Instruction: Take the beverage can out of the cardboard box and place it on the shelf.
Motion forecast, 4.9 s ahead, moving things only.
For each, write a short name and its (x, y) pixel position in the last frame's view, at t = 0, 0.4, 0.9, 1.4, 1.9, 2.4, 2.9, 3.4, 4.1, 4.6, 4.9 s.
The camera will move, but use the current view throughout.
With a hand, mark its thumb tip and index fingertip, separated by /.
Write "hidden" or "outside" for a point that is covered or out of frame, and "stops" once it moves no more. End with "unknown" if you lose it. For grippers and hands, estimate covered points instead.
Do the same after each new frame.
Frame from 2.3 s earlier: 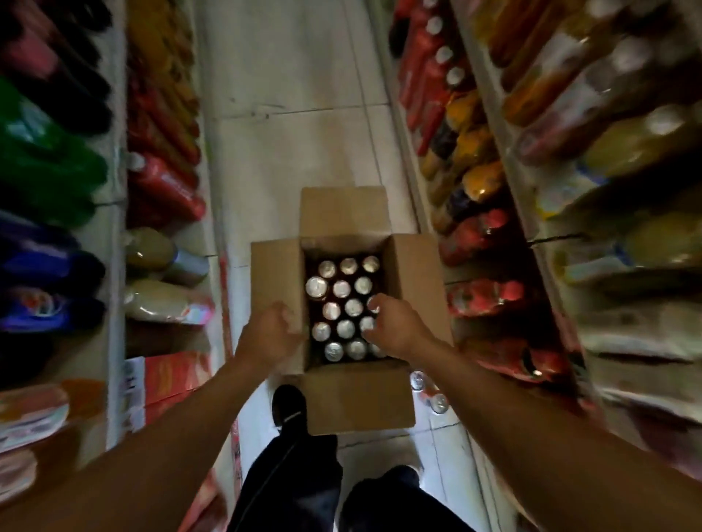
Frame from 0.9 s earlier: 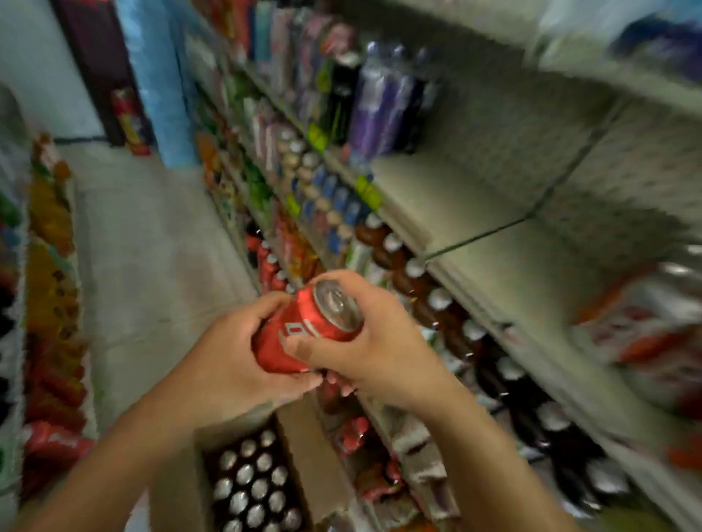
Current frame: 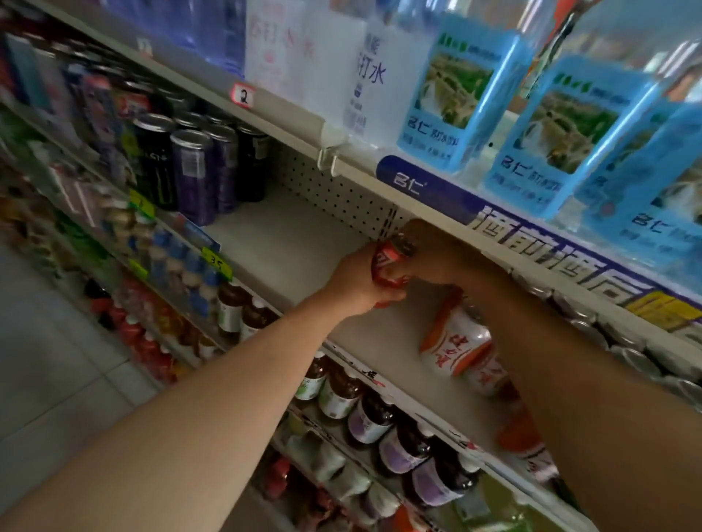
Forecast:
red Coca-Cola can: (392, 262) (404, 262) (420, 262) (435, 262) stops
red herbal tea can with yellow lettering: (179, 531) (179, 531) (179, 531) (179, 531) (179, 531) (179, 531) outside outside (135, 448) (278, 231) (332, 216)
left hand: (408, 301)/(395, 255) (388, 287)/(380, 269) (392, 285)/(386, 269) (227, 347)/(222, 342) outside outside outside outside (158, 515)/(169, 449) (299, 271)/(283, 231) (301, 256)/(287, 216)

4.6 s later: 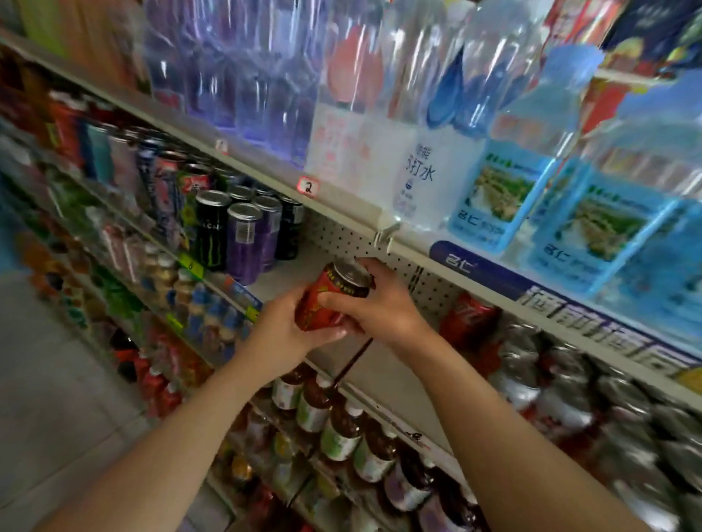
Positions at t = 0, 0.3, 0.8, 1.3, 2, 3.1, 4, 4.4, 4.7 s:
red herbal tea can with yellow lettering: (331, 296) (369, 275) (377, 271) (372, 279) hidden hidden hidden (383, 274) (383, 274)
white and orange Jianlibao can: outside outside outside outside outside hidden outside (253, 472) (386, 372)
left hand: (351, 333)/(331, 294) (343, 315)/(329, 277) (317, 345)/(314, 317) (246, 419)/(239, 394) outside outside outside (293, 528)/(272, 462) (398, 463)/(388, 382)
right hand: (317, 296)/(336, 270) (353, 264)/(368, 268) (372, 261)/(381, 254) (366, 279)/(389, 251) outside outside outside (226, 456)/(254, 438) (357, 380)/(380, 332)

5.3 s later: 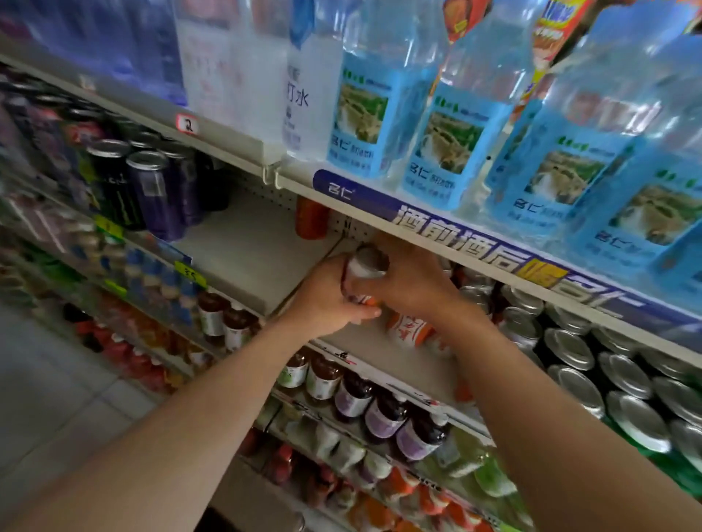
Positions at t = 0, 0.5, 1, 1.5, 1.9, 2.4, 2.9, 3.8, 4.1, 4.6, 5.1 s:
white and orange Jianlibao can: (365, 276) (424, 344) (454, 357) (452, 360) (449, 369) stops
white and orange Jianlibao can: outside outside outside outside outside outside outside outside outside (244, 376) (393, 317)
left hand: (379, 314)/(376, 272) (441, 374)/(431, 326) (463, 393)/(437, 347) (444, 396)/(427, 344) (221, 464)/(212, 458) outside outside outside outside (289, 419)/(257, 381) (414, 360)/(392, 311)
right hand: (346, 286)/(361, 260) (410, 361)/(416, 318) (444, 372)/(457, 335) (446, 369)/(451, 319) (225, 494)/(233, 485) outside outside outside outside (212, 394)/(236, 354) (373, 327)/(386, 297)

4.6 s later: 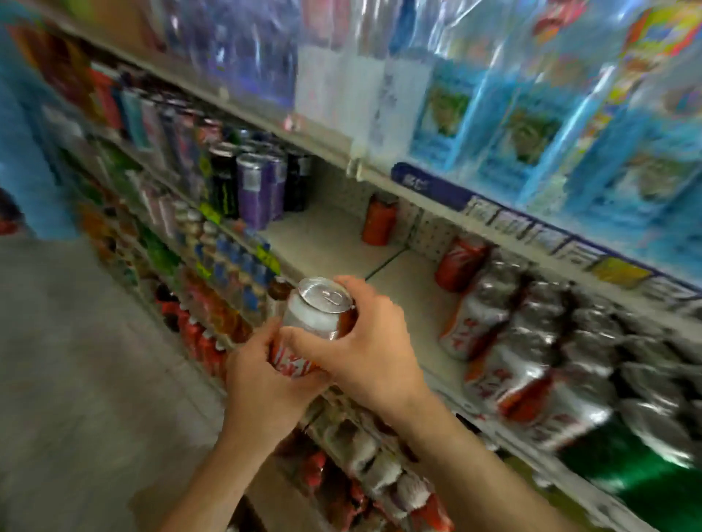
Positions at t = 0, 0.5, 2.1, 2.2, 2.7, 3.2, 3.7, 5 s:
white and orange Jianlibao can: (310, 327) (451, 311) hidden hidden hidden hidden hidden (462, 346)
red Coca-Cola can: outside outside outside outside outside outside (228, 518) (412, 261)
left hand: (342, 378)/(318, 342) (469, 359)/(451, 310) outside outside outside outside outside/(221, 499) (425, 286)/(408, 256)
right hand: (283, 334)/(307, 306) (432, 314)/(447, 290) outside/(280, 529) outside outside outside outside/(228, 504) (403, 263)/(410, 239)

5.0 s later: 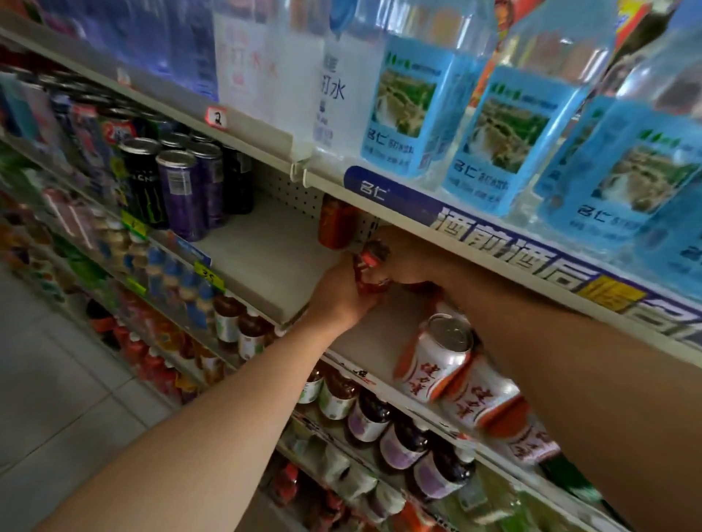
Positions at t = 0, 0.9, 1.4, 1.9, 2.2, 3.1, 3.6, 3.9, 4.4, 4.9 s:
red Coca-Cola can: (372, 269) (376, 255) (381, 252) (380, 253) (380, 251) hidden hidden hidden hidden hidden
left hand: (388, 296)/(368, 263) (380, 279)/(386, 259) (368, 287)/(379, 258) (343, 303)/(353, 274) (340, 303)/(347, 272) outside outside outside outside outside/(140, 517)
right hand: (363, 273)/(369, 244) (373, 255)/(387, 224) (369, 263)/(390, 227) (373, 251)/(387, 225) (379, 234)/(387, 222) outside outside outside outside outside/(143, 513)

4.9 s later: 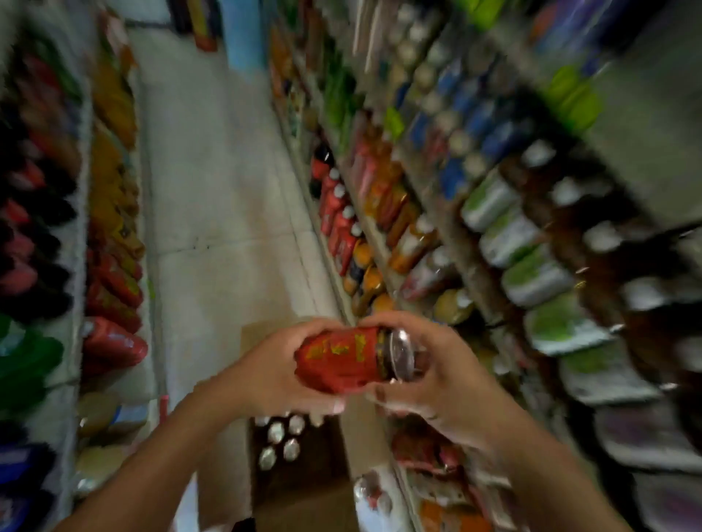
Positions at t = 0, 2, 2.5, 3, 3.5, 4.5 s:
red herbal tea can with yellow lettering: (353, 359) outside outside stops
red herbal tea can with yellow lettering: (291, 450) (291, 450) (291, 450) (291, 450) (288, 453) (332, 390)
left hand: (340, 410)/(354, 342) (695, 138)/outside (556, 140)/(563, 92) (255, 480)/(245, 465) (278, 488)/(274, 467) (334, 433)/(331, 367)
right hand: (372, 397)/(367, 340) outside (629, 71)/(677, 24) (312, 470)/(317, 451) (283, 477)/(289, 440) (331, 409)/(339, 369)

